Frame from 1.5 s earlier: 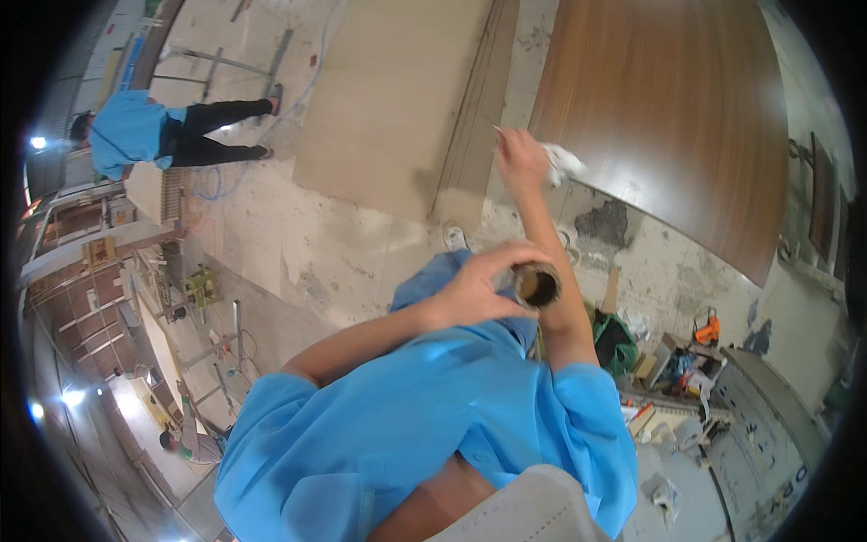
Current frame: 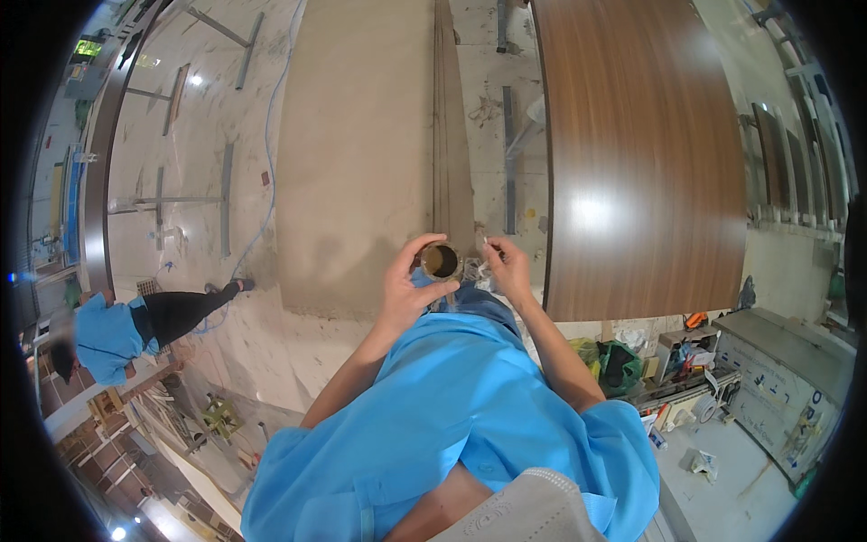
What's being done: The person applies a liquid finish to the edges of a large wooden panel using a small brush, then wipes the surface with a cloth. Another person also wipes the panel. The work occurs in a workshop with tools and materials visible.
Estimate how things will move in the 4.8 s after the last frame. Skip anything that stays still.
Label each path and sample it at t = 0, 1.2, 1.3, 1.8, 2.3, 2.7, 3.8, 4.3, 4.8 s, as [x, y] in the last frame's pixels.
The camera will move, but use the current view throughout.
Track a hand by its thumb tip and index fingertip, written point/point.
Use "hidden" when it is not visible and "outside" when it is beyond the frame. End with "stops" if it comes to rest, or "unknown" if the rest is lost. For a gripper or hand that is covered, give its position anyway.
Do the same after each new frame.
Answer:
small jar of brown finish: [439, 262] outside outside outside outside [485, 4] [460, 24] [457, 33] [457, 42]
small thin brush: [486, 243] outside outside outside [458, 2] [509, 60] [532, 104] [532, 120] [531, 175]
crumpled white cloth: [485, 275] [528, 11] [529, 7] [528, 1] [460, 24] [470, 49] [501, 91] [503, 106] [504, 152]
left hand: [458, 290]/[442, 243] [453, 13]/outside [452, 4]/outside outside [459, 1]/outside [466, 10]/[500, 5] [440, 27]/[479, 28] [435, 36]/[476, 38] [435, 44]/[477, 47]
right hand: [485, 250]/[486, 246] [474, 8]/outside [473, 1]/outside outside [450, 3]/[453, 5] [498, 52]/[499, 61] [526, 101]/[527, 106] [528, 115]/[530, 120] [531, 168]/[531, 174]

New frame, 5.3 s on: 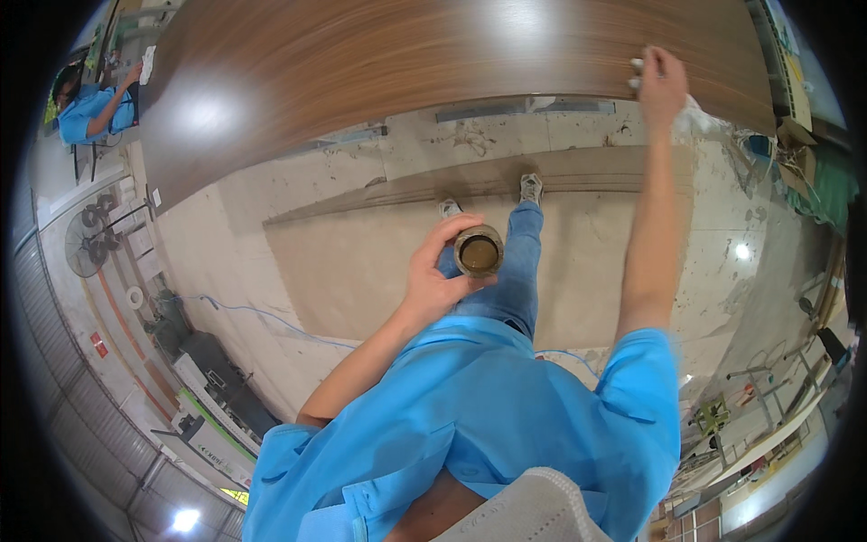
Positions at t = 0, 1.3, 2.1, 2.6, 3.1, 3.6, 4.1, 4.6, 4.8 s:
small jar of brown finish: [478, 252] [269, 270] [198, 294] [196, 275] [332, 297] [323, 288] [345, 311] [659, 362] [718, 360]
small thin brush: hidden [398, 148] [278, 209] [287, 207] [556, 241] [542, 201] [521, 319] [666, 369] [708, 349]
crumpled white cloth: [639, 76] [400, 189] [302, 240] [304, 251] [515, 288] [513, 265] [488, 366] [699, 412] [733, 395]
left hand: [492, 281]/[477, 222] [351, 282]/[319, 230] [241, 282]/[219, 260] [248, 265]/[224, 237] [402, 282]/[386, 226] [400, 280]/[384, 225] [394, 284]/[392, 234] [618, 327]/[659, 288] [673, 335]/[710, 302]
right hand: [644, 52]/[650, 49] [397, 156]/[403, 152] [279, 217]/[286, 211] [287, 215]/[292, 206] [541, 254]/[550, 235] [536, 223]/[545, 204] [512, 329]/[518, 316] [666, 380]/[676, 377] [706, 364]/[717, 355]

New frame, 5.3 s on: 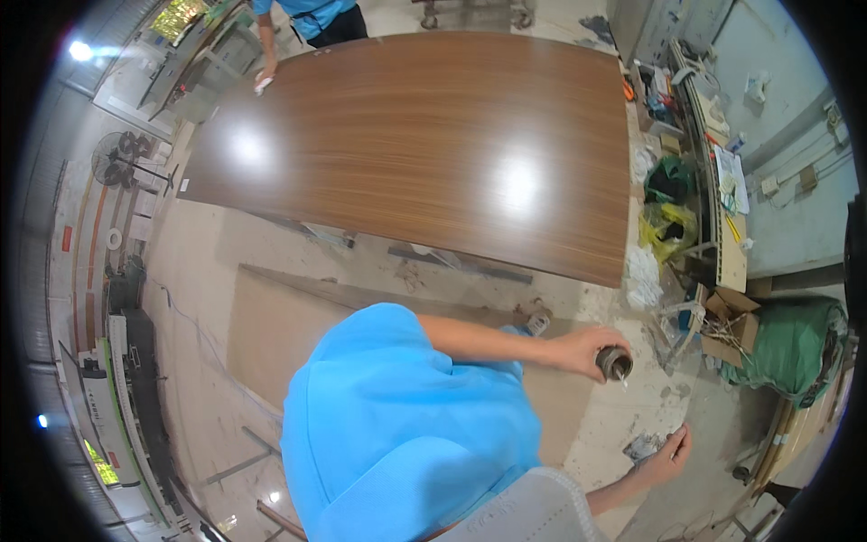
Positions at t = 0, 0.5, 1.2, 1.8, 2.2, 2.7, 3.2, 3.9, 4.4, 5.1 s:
small jar of brown finish: [614, 363] [720, 298] [732, 266] [733, 264] [733, 264] [733, 264] [733, 264] [733, 264] hidden hidden
small thin brush: [623, 378] [709, 311] [725, 275] hidden hidden hidden hidden hidden hidden hidden
crumpled white cloth: [643, 447] [611, 430] [650, 416] [687, 349] [705, 304] [697, 289] [693, 274] [691, 292] [612, 13] [575, 114]
left hand: [599, 384]/[626, 355] [699, 316]/[709, 292] [720, 279]/[725, 265] [643, 114]/[614, 102] [610, 98]/[588, 83] [602, 208]/[584, 191] [601, 205]/[582, 189] [598, 206]/[580, 188] [569, 150]/[549, 139] [572, 156]/[550, 146]
right hand: [675, 434]/[679, 427] [636, 427]/[627, 423] [660, 401]/[654, 402] [693, 344]/[688, 346] [702, 286]/[698, 287] [692, 271]/[688, 274] [685, 251]/[682, 256] [683, 274]/[682, 278] outside [571, 121]/[557, 105]

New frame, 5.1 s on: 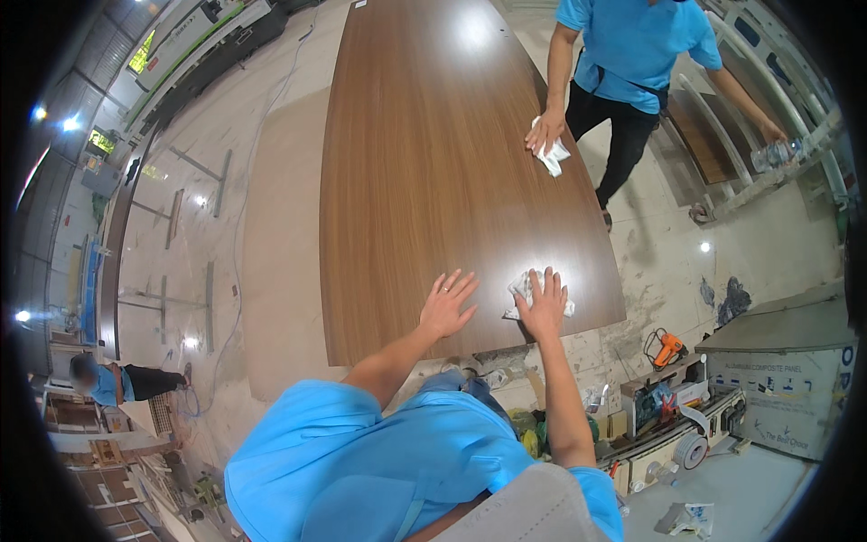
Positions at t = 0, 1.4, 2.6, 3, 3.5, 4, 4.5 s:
crumpled white cloth: [534, 295] [443, 321] [349, 234] [401, 232] [384, 144] [362, 93] [356, 86]
left hand: [475, 306]/[477, 279] [356, 354]/[359, 339] [285, 221]/[291, 221] [279, 247]/[282, 249] [279, 183]/[284, 188] [296, 136]/[298, 142] [314, 102]/[317, 107]
right hand: [522, 294]/[537, 272] [433, 317]/[454, 298] [354, 243]/[362, 222] [399, 226]/[424, 221] [381, 144]/[400, 134] [362, 95]/[379, 85] [356, 87]/[371, 77]

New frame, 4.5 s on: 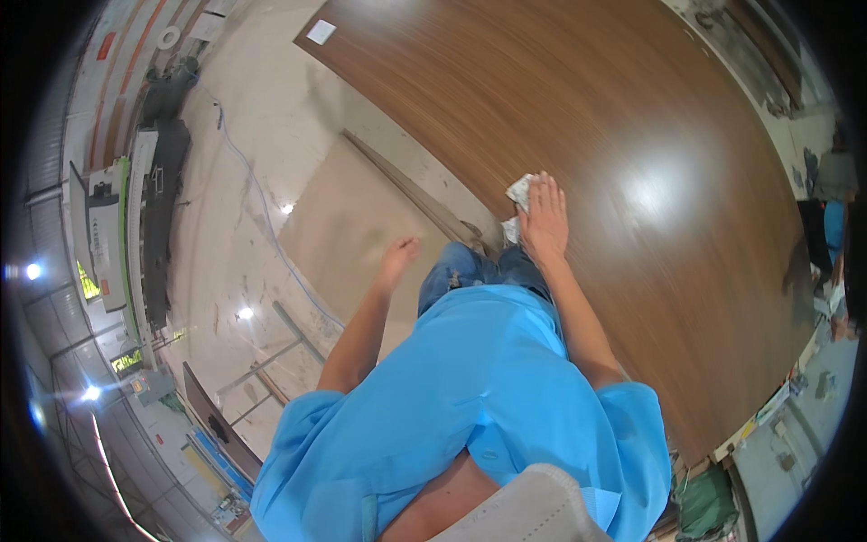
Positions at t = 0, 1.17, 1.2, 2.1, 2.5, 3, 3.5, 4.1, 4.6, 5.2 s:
crumpled white cloth: [520, 205] [525, 170] [520, 164] [518, 278] [460, 346] [468, 365] [517, 420] [667, 444] [724, 405] [674, 388]
left hand: [417, 239]/[418, 237] [415, 60]/[416, 42] [414, 59]/[414, 41] [486, 74]/[496, 57] [604, 259]/[631, 248] [666, 349]/[690, 340] [678, 403]/[701, 387] [653, 400]/[673, 388] [638, 369]/[658, 360] [625, 272]/[629, 245]
right hand: [521, 206]/[536, 177] [529, 175]/[556, 164] [524, 171]/[551, 158] [521, 284]/[533, 289] [477, 359]/[475, 352] [478, 373]/[481, 371] [527, 428]/[530, 427] [673, 445]/[683, 444] [732, 403]/[741, 397] [667, 380]/[688, 378]

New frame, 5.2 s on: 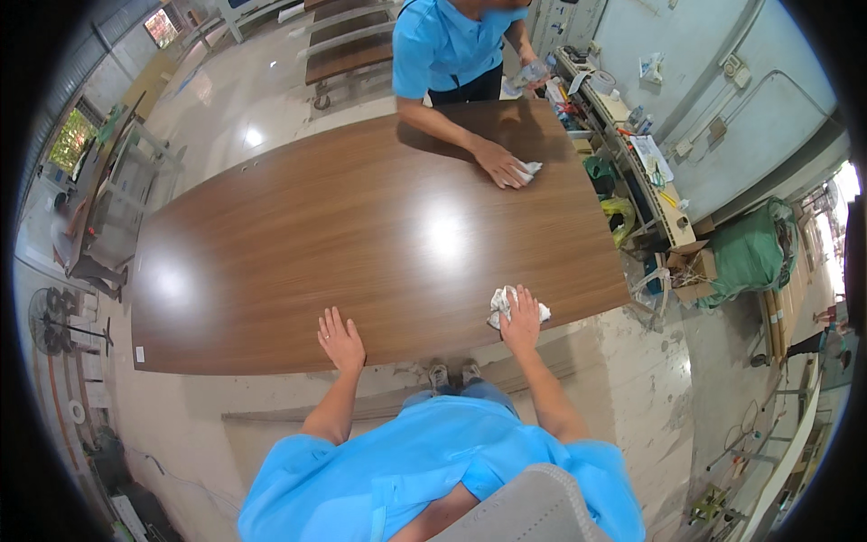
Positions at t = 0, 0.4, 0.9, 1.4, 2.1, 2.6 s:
crumpled white cloth: [512, 309] [527, 288] [527, 288] [525, 289] [525, 288] [516, 282]
right hand: [500, 315]/[508, 289] [517, 295]/[524, 270] [516, 295]/[523, 270] [514, 295]/[522, 271] [513, 294]/[520, 270] [500, 290]/[510, 265]

